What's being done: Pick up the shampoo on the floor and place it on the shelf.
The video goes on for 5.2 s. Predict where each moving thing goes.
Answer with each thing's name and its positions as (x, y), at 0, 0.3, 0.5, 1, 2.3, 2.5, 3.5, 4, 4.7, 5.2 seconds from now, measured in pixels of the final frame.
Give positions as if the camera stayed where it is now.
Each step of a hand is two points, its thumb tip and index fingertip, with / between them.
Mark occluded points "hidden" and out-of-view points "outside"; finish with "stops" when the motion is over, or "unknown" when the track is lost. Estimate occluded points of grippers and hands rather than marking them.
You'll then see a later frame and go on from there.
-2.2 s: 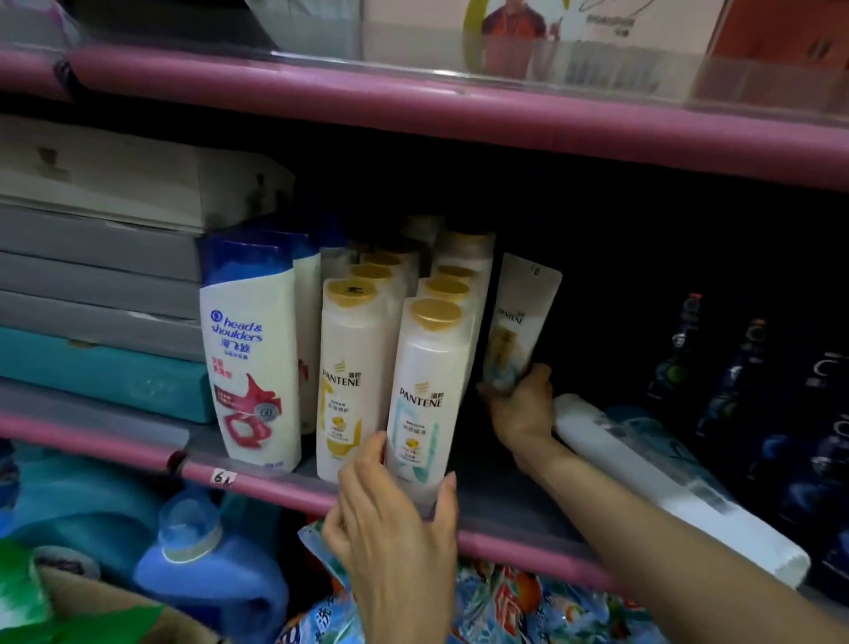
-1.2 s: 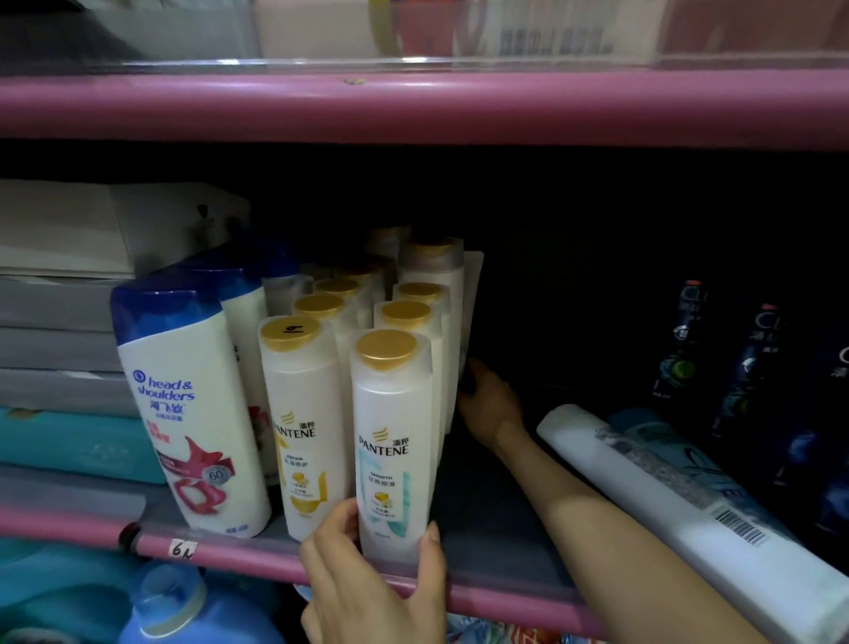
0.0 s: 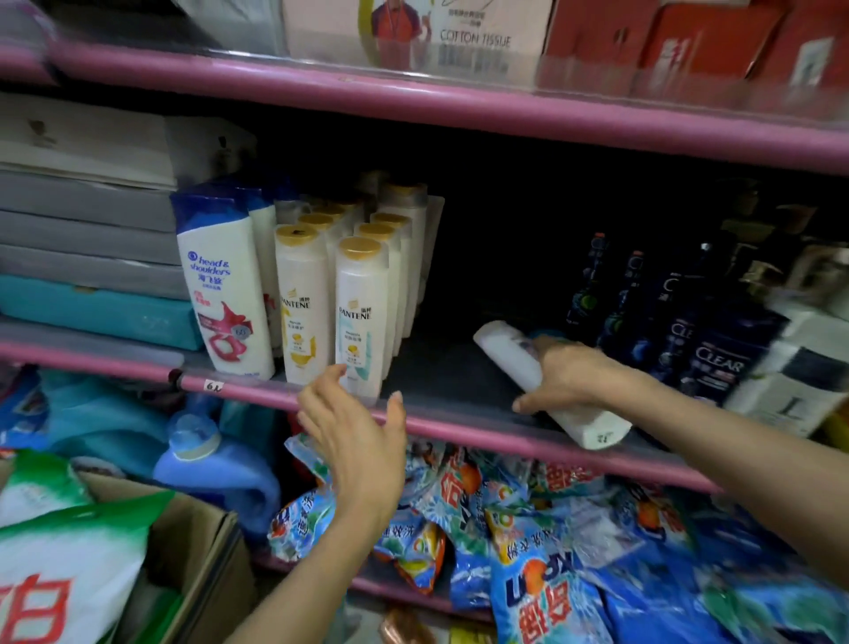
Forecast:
large white and green Clear shampoo bottle: (547, 382) (546, 386) (543, 346) (539, 303) (445, 286) stops
left hand: (396, 397)/(343, 368) (543, 436)/(469, 361) (579, 406)/(505, 381) (560, 398)/(516, 370) (413, 359)/(412, 355) (414, 362)/(410, 359) outside outside outside outside
right hand: (515, 402)/(535, 342) (535, 409)/(568, 401) (537, 372)/(537, 364) (498, 341)/(496, 321) (417, 340)/(438, 317) (412, 342)/(434, 319) (360, 640)/(354, 619) outside outside outside

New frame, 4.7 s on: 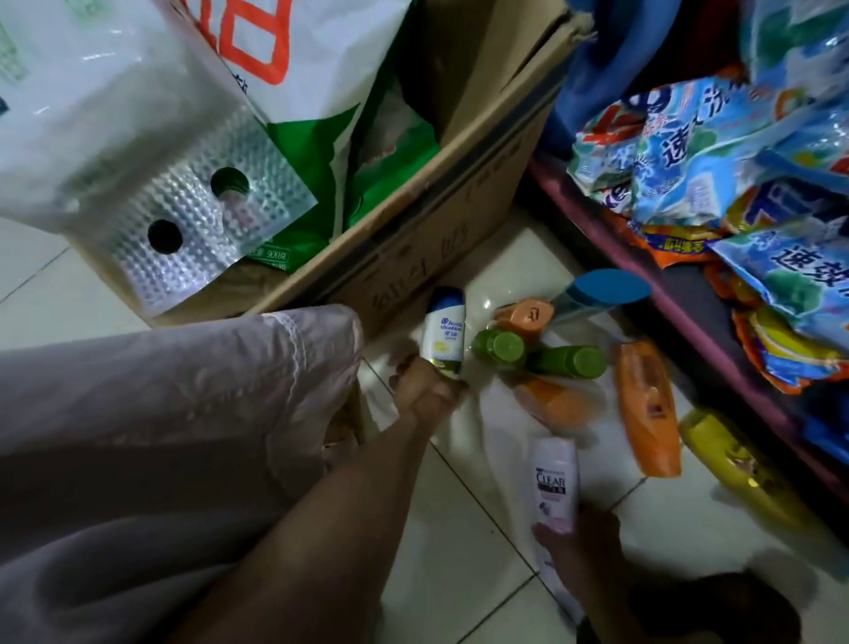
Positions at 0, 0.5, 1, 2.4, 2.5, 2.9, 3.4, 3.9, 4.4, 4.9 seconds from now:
small white and pink Clear shampoo bottle: (554, 494) (533, 580) hidden hidden hidden hidden hidden hidden hidden hidden
small Head & Shoulders bottle with lemon label: (444, 335) (432, 458) hidden hidden hidden hidden hidden hidden hidden hidden
left hand: (469, 387)/(430, 370) (454, 501)/(444, 490) unknown
right hand: (529, 540)/(565, 519) (500, 593)/(502, 563) unknown

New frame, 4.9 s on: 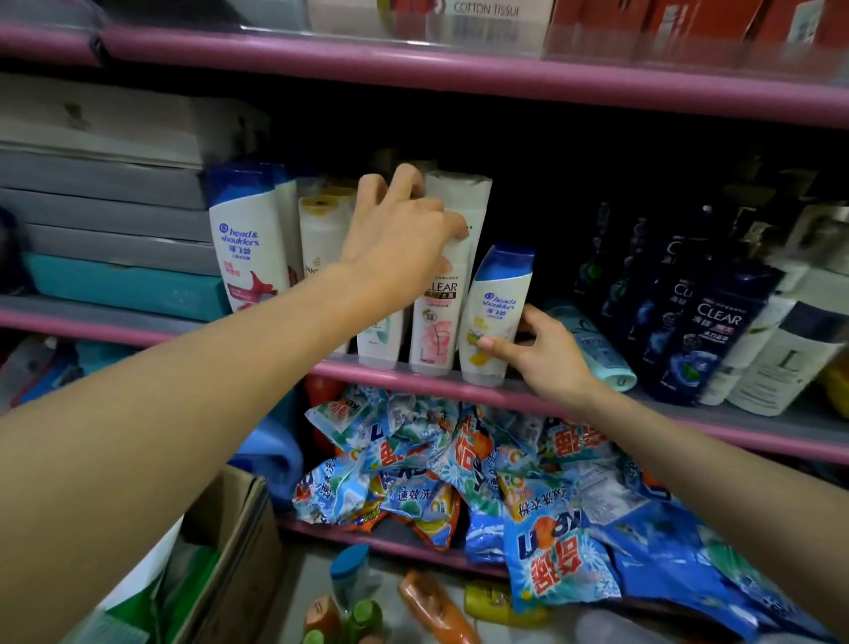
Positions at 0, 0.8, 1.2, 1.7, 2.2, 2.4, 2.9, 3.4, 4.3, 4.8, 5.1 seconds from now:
teal L'Oreal shampoo bottle: (593, 345) (576, 336) (571, 352) (568, 342) (591, 298) (589, 297) (551, 308) (557, 312) (556, 319) stops
green shampoo bottle: (314, 639) (314, 639) (314, 639) (314, 639) (314, 639) (314, 639) (314, 639) (314, 639) (314, 639) (314, 639) outside
left hand: (454, 252)/(469, 214) (511, 327)/(532, 281) (554, 414)/(552, 379) (576, 396)/(548, 363) (573, 379)/(572, 351) (586, 346)/(588, 311) (511, 272)/(523, 227) (509, 269)/(520, 229) (397, 551)/(404, 545) outside/(317, 613) outside/(321, 642)
right hand: (479, 337)/(490, 310) (571, 364)/(602, 346) (558, 370)/(579, 365) (570, 349)/(581, 356) (566, 359)/(576, 330) (560, 357)/(574, 315) (532, 371)/(534, 333) (540, 372)/(534, 346) (442, 565)/(436, 544) outside/(347, 637) outside/(356, 636)

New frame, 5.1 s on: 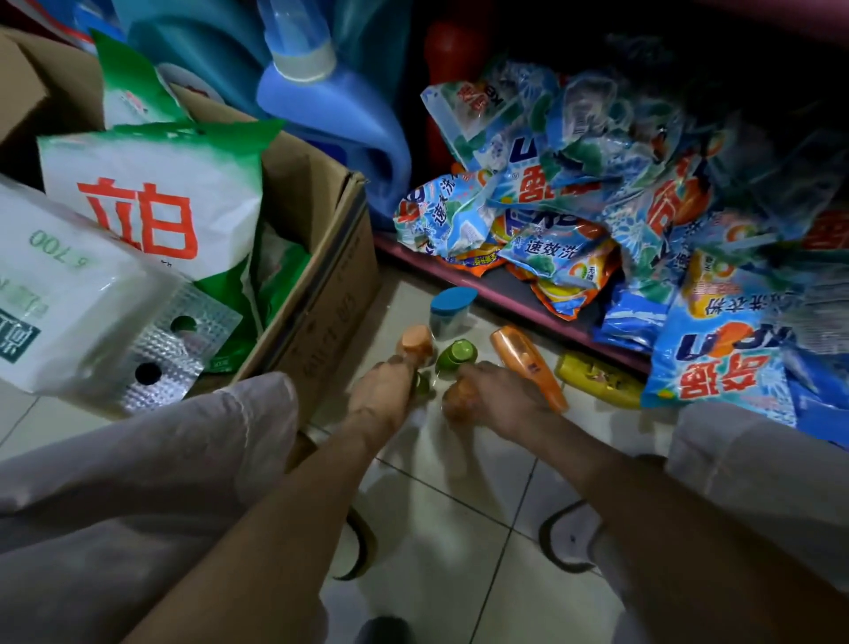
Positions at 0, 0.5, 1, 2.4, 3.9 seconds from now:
orange shampoo bottle: (459, 401) (615, 427) outside outside hidden
green shampoo bottle: (419, 385) (507, 483) outside hidden hidden
left hand: (414, 385)/(416, 365) (555, 403)/(537, 362) unknown
right hand: (465, 399)/(452, 371) (646, 379)/(667, 329) unknown

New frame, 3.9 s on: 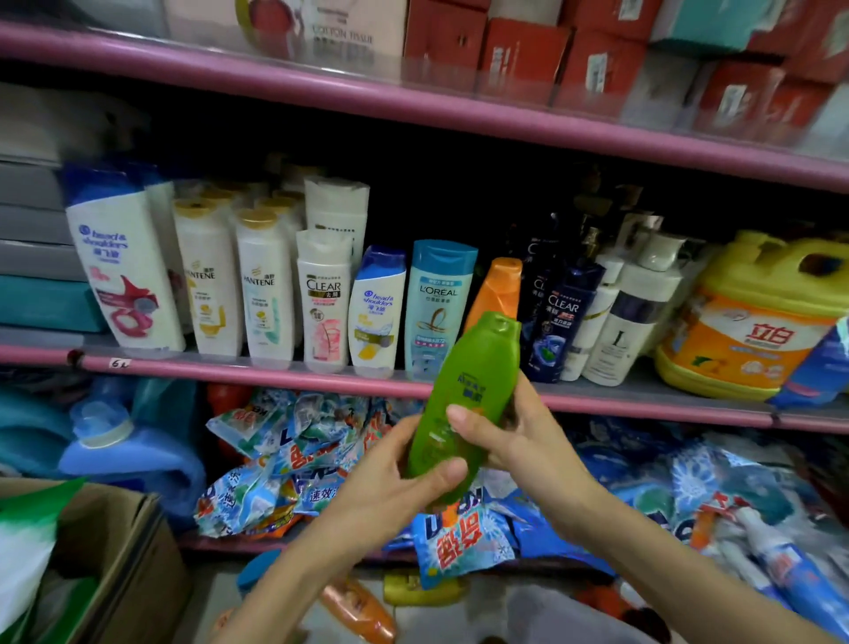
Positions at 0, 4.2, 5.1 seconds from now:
teal L'Oreal shampoo bottle: (438, 309) (448, 348) (443, 347)
orange shampoo bottle: (495, 303) (479, 286) (473, 281)
left hand: (461, 464)/(450, 411) (464, 249)/(473, 215) (462, 258)/(468, 222)
right hand: (445, 418)/(456, 365) (475, 228)/(474, 235) (464, 220)/(462, 216)

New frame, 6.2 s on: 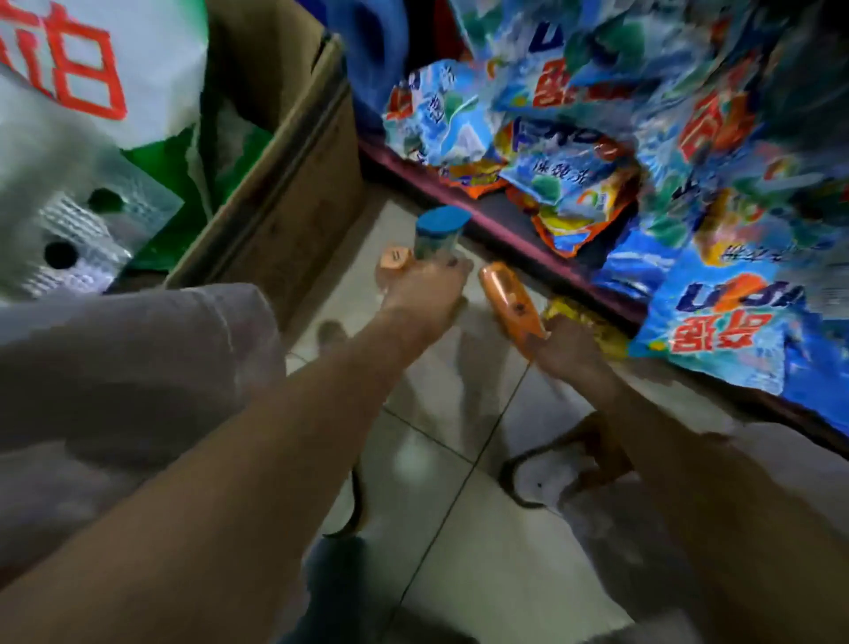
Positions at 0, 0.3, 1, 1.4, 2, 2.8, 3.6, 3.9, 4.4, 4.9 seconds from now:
orange shampoo bottle: (513, 307) (514, 307) (510, 317) (649, 364) outside hidden hidden hidden outside outside
left hand: (460, 294)/(465, 264) (449, 295)/(465, 264) (452, 323)/(462, 293) (518, 372)/(574, 296) (781, 471)/outside unknown
right hand: (520, 330)/(545, 337) (520, 339)/(548, 341) (519, 319)/(543, 324) (714, 382)/(744, 348) unknown

